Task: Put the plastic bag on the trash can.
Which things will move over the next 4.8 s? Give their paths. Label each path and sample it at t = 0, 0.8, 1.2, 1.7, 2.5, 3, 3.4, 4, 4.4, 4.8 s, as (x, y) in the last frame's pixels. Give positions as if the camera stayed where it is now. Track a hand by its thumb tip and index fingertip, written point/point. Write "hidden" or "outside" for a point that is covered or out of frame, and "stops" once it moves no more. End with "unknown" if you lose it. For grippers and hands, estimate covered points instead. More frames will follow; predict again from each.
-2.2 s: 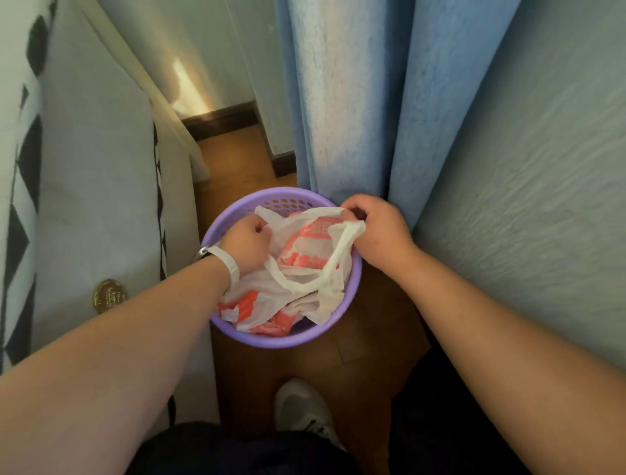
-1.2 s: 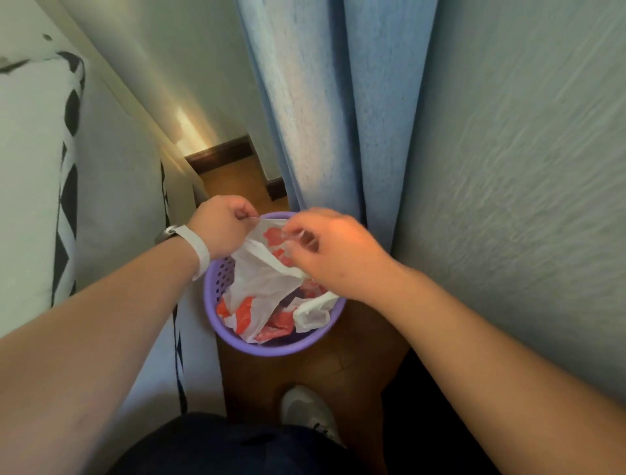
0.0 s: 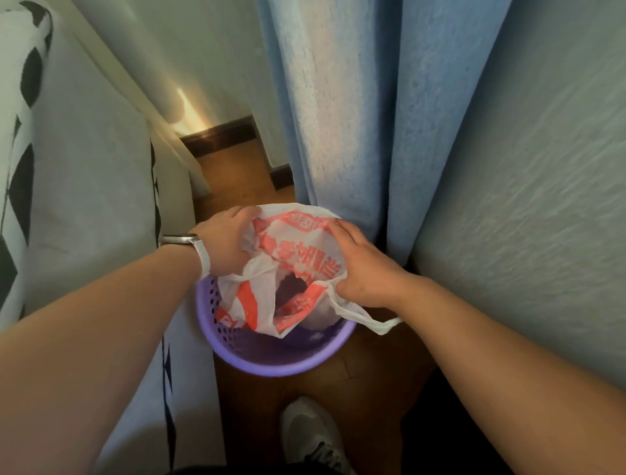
white plastic bag with red print: (288, 270) (291, 275) (290, 269) (291, 270) (289, 285) (295, 304) (290, 261) (289, 246) (291, 245) (286, 243)
left hand: (263, 257)/(260, 208) (297, 250)/(304, 221) (287, 240)/(286, 200) (284, 232)/(276, 202) (261, 311)/(256, 320) (241, 381)/(230, 387) (244, 322)/(230, 322) (265, 309)/(239, 323) (252, 266)/(233, 236) (247, 263)/(219, 226)
right hand: (336, 283)/(328, 217) (326, 256)/(321, 215) (330, 256)/(321, 211) (334, 250)/(325, 209) (347, 303)/(346, 302) (373, 339)/(373, 347) (357, 306)/(358, 319) (349, 288)/(362, 295) (332, 262)/(342, 222) (328, 256)/(342, 209)

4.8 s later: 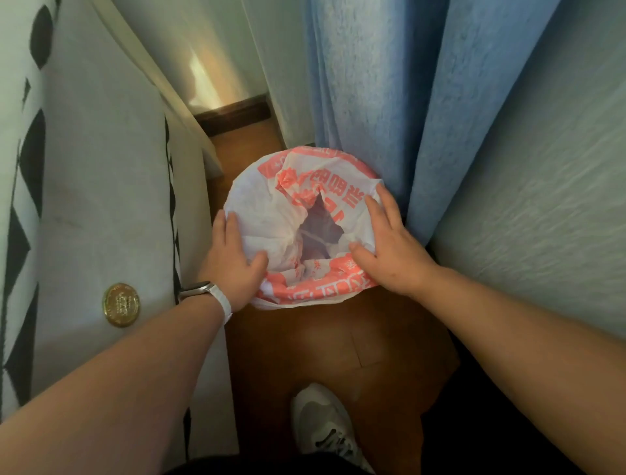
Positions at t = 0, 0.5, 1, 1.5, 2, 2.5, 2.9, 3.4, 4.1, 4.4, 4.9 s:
white plastic bag with red print: (304, 227) (310, 228) (295, 226) (305, 193) (329, 194) (315, 178) (334, 212) (330, 219) (334, 223) (329, 218) (330, 215)
purple perforated trash can: (305, 231) (311, 231) (300, 235) (311, 256) (319, 280) (314, 281) (317, 283) (306, 284) (322, 278) (310, 279) (324, 273)
left hand: (263, 247)/(235, 207) (300, 245)/(280, 215) (360, 275)/(352, 252) (309, 224)/(320, 193) (306, 169)/(322, 149) (280, 130)/(287, 129) (324, 173)/(325, 149) (319, 169)/(311, 180) (338, 181)/(335, 169) (328, 165)/(307, 174) (339, 169)/(329, 168)
right hand: (348, 242)/(365, 193) (359, 242)/(378, 198) (368, 248)/(365, 210) (350, 227)/(356, 192) (330, 166)/(340, 112) (325, 131)/(319, 119) (360, 177)/(357, 176) (345, 177)/(352, 175) (356, 171)/(361, 176) (355, 168)/(357, 159) (350, 164)/(356, 165)

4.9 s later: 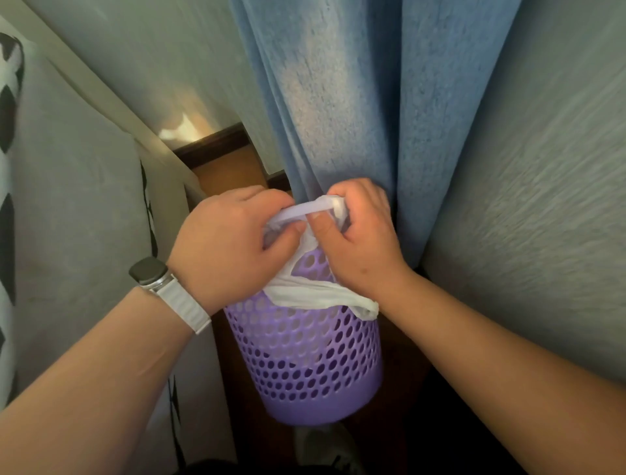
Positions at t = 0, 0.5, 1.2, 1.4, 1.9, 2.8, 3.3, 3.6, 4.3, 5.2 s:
white plastic bag with red print: (301, 259) (299, 251) (301, 246) (306, 244) (295, 258) (295, 265) (283, 264) (298, 261) (294, 258) (295, 257)
purple perforated trash can: (303, 315) (298, 312) (292, 317) (298, 315) (291, 308) (301, 317) stops
left hand: (303, 217)/(295, 213) (289, 209)/(279, 220) (280, 195)/(271, 207) (291, 197)/(279, 200) (285, 216)/(278, 226) (297, 218)/(296, 210) (279, 211)/(278, 213) (300, 216)/(297, 200) (278, 206)/(273, 215) (273, 208)/(276, 208)
right hand: (316, 207)/(324, 204) (333, 200)/(332, 192) (333, 191)/(335, 182) (333, 191)/(339, 187) (323, 214)/(324, 201) (310, 209)/(315, 209) (332, 201)/(334, 199) (324, 202)/(333, 201) (334, 196)/(339, 195) (337, 195)/(338, 199)

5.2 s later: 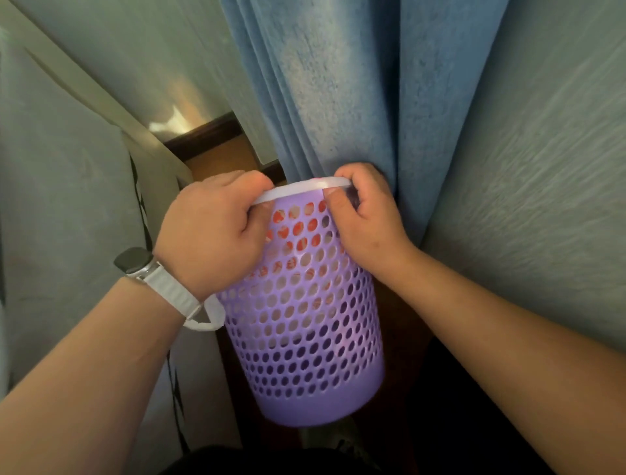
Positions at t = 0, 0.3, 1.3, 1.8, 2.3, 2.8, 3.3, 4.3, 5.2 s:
white plastic bag with red print: (291, 247) (291, 250) (287, 247) (300, 249) (295, 233) (293, 238) (298, 233) (283, 229) (289, 233)
purple perforated trash can: (298, 304) (284, 302) (276, 298) (299, 297) (284, 296) (283, 294) (295, 294) (282, 285) (287, 288)
left hand: (266, 197)/(270, 198) (284, 192)/(283, 187) (278, 199)/(270, 201) (297, 208)/(289, 198) (269, 199)/(269, 196) (284, 200)/(276, 205) (287, 199)/(280, 198) (261, 186)/(261, 183) (293, 186)/(279, 177)
right hand: (332, 182)/(333, 186) (305, 189)/(310, 191) (305, 199)/(308, 184) (310, 195)/(318, 194) (328, 187)/(324, 182) (300, 199)/(306, 191) (319, 186)/(329, 183) (311, 190)/(308, 198) (294, 188)/(307, 181)

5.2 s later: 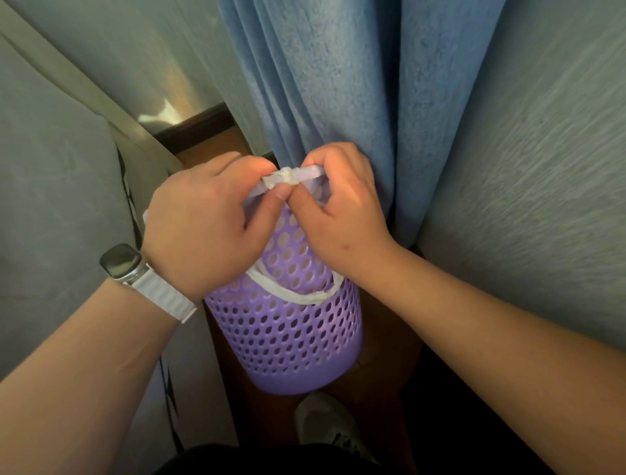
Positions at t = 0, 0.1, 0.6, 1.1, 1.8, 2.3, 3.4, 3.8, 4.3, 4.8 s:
white plastic bag with red print: (284, 227) (285, 227) (294, 215) (289, 217) (283, 220) (289, 225) (277, 206) (280, 204) (273, 206) (279, 199)
purple perforated trash can: (282, 284) (283, 284) (288, 278) (284, 280) (268, 275) (279, 277) (270, 276) (272, 276) (266, 275) (280, 274)
left hand: (287, 177)/(272, 168) (281, 182)/(270, 171) (281, 180)/(264, 176) (269, 171)/(265, 170) (252, 172)/(259, 168) (287, 187)/(276, 150) (264, 167)/(255, 166) (261, 165)/(259, 166) (258, 169)/(252, 168) (247, 158)/(251, 155)
right hand: (288, 180)/(301, 172) (291, 180)/(299, 169) (312, 166)/(316, 156) (311, 164)/(317, 156) (298, 173)/(302, 159) (300, 166)/(315, 170) (291, 169)/(300, 168) (307, 164)/(321, 173) (292, 172)/(303, 168) (320, 152)/(332, 160)

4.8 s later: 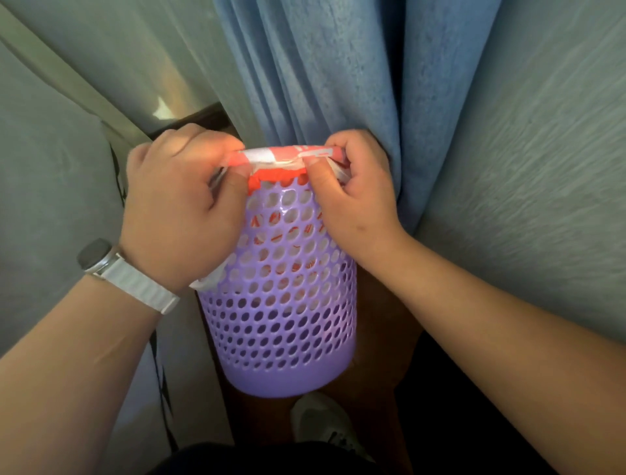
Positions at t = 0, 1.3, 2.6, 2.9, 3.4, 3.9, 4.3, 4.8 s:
white plastic bag with red print: (274, 198) (270, 202) (284, 210) (282, 212) (287, 218) (288, 209) (272, 202) (260, 208)
purple perforated trash can: (275, 272) (267, 273) (275, 274) (267, 271) (283, 270) (283, 262) (270, 254) (269, 236)
left hand: (242, 157)/(245, 155) (249, 159)/(240, 171) (269, 164)/(265, 149) (248, 159)/(246, 167) (268, 173)/(271, 158) (258, 179)/(251, 179) (260, 197)/(252, 197) (254, 264)/(258, 256)
right hand: (314, 151)/(327, 159) (287, 164)/(296, 157) (294, 161)/(300, 166) (294, 164)/(305, 139) (295, 165)/(308, 165) (323, 160)/(324, 148) (297, 203)/(296, 162) (302, 254)/(305, 249)

